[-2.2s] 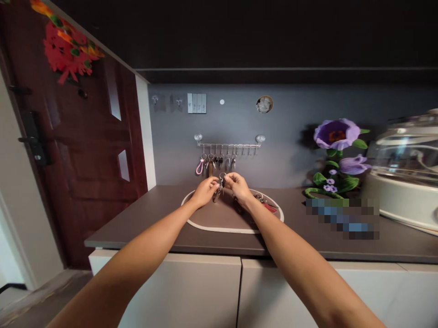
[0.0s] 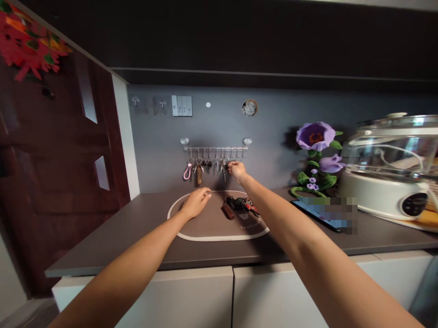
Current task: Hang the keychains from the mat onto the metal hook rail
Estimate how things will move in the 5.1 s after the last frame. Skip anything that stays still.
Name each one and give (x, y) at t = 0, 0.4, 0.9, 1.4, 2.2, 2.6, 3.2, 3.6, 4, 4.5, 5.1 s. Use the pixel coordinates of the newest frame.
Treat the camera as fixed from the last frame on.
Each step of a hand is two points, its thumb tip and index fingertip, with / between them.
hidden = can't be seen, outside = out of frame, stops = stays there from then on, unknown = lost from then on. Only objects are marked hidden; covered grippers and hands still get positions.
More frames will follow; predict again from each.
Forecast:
black key with brown leather strap: (228, 210) (228, 210) (228, 210) (227, 210) (223, 202) (223, 200) (224, 199) (227, 197) (230, 196) (234, 192) (236, 169)
left hand: (209, 195)/(211, 193) (211, 197)/(213, 193) (223, 195)/(223, 197) (228, 201)/(225, 205) (219, 189)/(221, 192) (220, 185)/(222, 187) (223, 183)/(223, 185) (225, 186)/(225, 187) (228, 191)/(229, 189) (227, 188)/(230, 190) (227, 188)/(230, 192)
right hand: (228, 164)/(227, 165) (231, 174)/(229, 169) (236, 189)/(232, 185) (235, 192)/(229, 190) (230, 193)/(228, 193) (230, 191)/(229, 188) (230, 187)/(230, 188) (234, 183)/(233, 186) (237, 181)/(236, 183) (241, 176)/(238, 179) (238, 154)/(239, 159)

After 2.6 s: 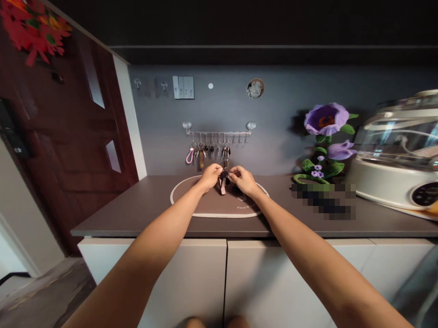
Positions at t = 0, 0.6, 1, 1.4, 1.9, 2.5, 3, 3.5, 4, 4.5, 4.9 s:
black key with brown leather strap: (222, 182) (223, 181) (226, 179) (229, 178) (233, 175) (237, 153) (234, 152) (234, 153) stops
left hand: (221, 169)/(223, 171) (223, 166)/(224, 169) (225, 169)/(225, 171) (228, 175)/(229, 172) (227, 172)/(230, 174) (228, 172)/(230, 176) (226, 172)/(229, 177) (226, 172)/(228, 178) (227, 173)/(229, 178) (232, 179)/(233, 178) (240, 190)/(240, 184)
right hand: (230, 174)/(230, 172) (230, 170)/(230, 172) (234, 167)/(234, 170) (237, 164)/(237, 167) (241, 160)/(238, 164) (241, 138)/(241, 143) (238, 139)/(239, 142) (237, 144)/(237, 146) (239, 151)/(240, 151) (245, 165)/(246, 163) (248, 172)/(247, 171)

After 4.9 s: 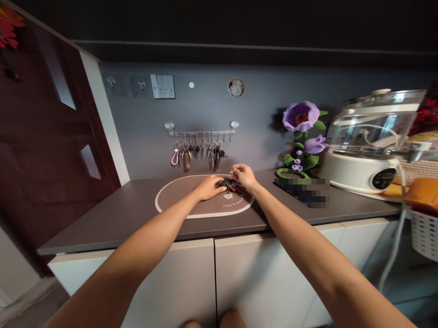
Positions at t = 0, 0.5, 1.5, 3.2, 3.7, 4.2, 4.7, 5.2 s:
key bunch with black fob and red tag: (232, 187) (229, 186) (218, 176) (224, 178) (226, 163) (226, 151) stops
left hand: (225, 188)/(226, 182) (221, 186)/(226, 182) (200, 163)/(205, 162) (215, 177)/(218, 180) (214, 173)/(217, 171) (212, 172)/(214, 178) stops
right hand: (233, 170)/(232, 168) (233, 170)/(231, 169) (224, 174)/(224, 174) unknown

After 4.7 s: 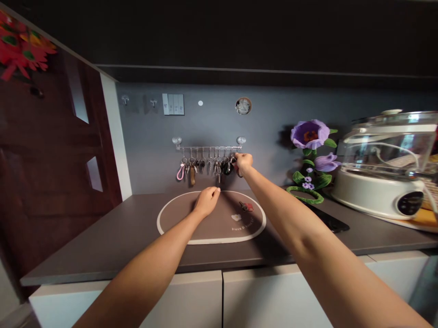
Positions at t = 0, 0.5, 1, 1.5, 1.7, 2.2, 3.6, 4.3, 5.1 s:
small key with red cord: (247, 207) (247, 207) (247, 207) (247, 207) (247, 207) (246, 208) (234, 202) (239, 184) (241, 162)
left hand: (219, 189)/(220, 198) (218, 188)/(219, 198) (219, 189)/(220, 198) (225, 195)/(227, 197) (227, 198)/(229, 199) (229, 203)/(232, 203) (232, 196)/(231, 200) (224, 193)/(226, 196) (223, 193)/(225, 198)
right hand: (236, 153)/(234, 157) (235, 157)/(234, 160) (237, 165)/(236, 163) (239, 183)/(238, 181) (240, 195)/(240, 197) (245, 209)/(245, 208) (236, 196)/(236, 197) (239, 177)/(241, 178) (241, 159)/(241, 158)

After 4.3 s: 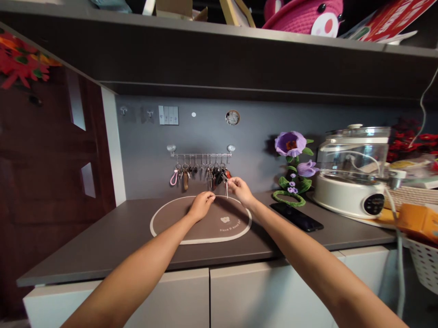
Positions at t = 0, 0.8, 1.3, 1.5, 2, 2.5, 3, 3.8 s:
small key with red cord: (227, 188) (230, 168) (231, 171) (228, 172) (228, 172) (228, 172) (228, 172) (223, 172)
pink loop keychain: (174, 178) (174, 178) (174, 178) (174, 178) (174, 178) (174, 178) (174, 178) (190, 175)
left hand: (214, 196)/(216, 199) (213, 197)/(215, 201) (212, 197)/(214, 200) (210, 198)/(212, 196) (199, 204)/(186, 174) (188, 227)/(172, 192) (178, 189)/(164, 175) (186, 162)/(188, 166)
right hand: (228, 181)/(229, 183) (230, 165)/(231, 165) (231, 168)/(231, 169) (232, 171)/(233, 169) (218, 198)/(232, 173) (216, 219)/(224, 188) (222, 180)/(226, 171) (224, 161)/(218, 166)

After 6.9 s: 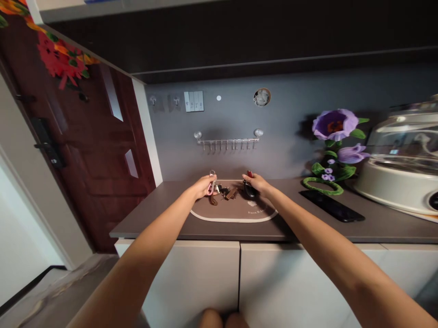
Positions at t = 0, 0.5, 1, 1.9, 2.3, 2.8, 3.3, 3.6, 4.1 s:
left hand: (218, 176)/(216, 180) (215, 187)/(213, 178) (199, 165)/(198, 185) (209, 171)/(208, 177) (214, 180)/(215, 180) (218, 188)/(214, 187) (212, 184)/(213, 186) (211, 181)/(212, 182) (211, 176)/(212, 176)
right hand: (242, 176)/(245, 179) (245, 182)/(244, 180) (239, 166)/(239, 188) (225, 168)/(224, 174) (223, 177)/(221, 174) (222, 182)/(220, 181) (221, 183)/(219, 183) (220, 182)/(217, 181) (217, 179)/(216, 179)

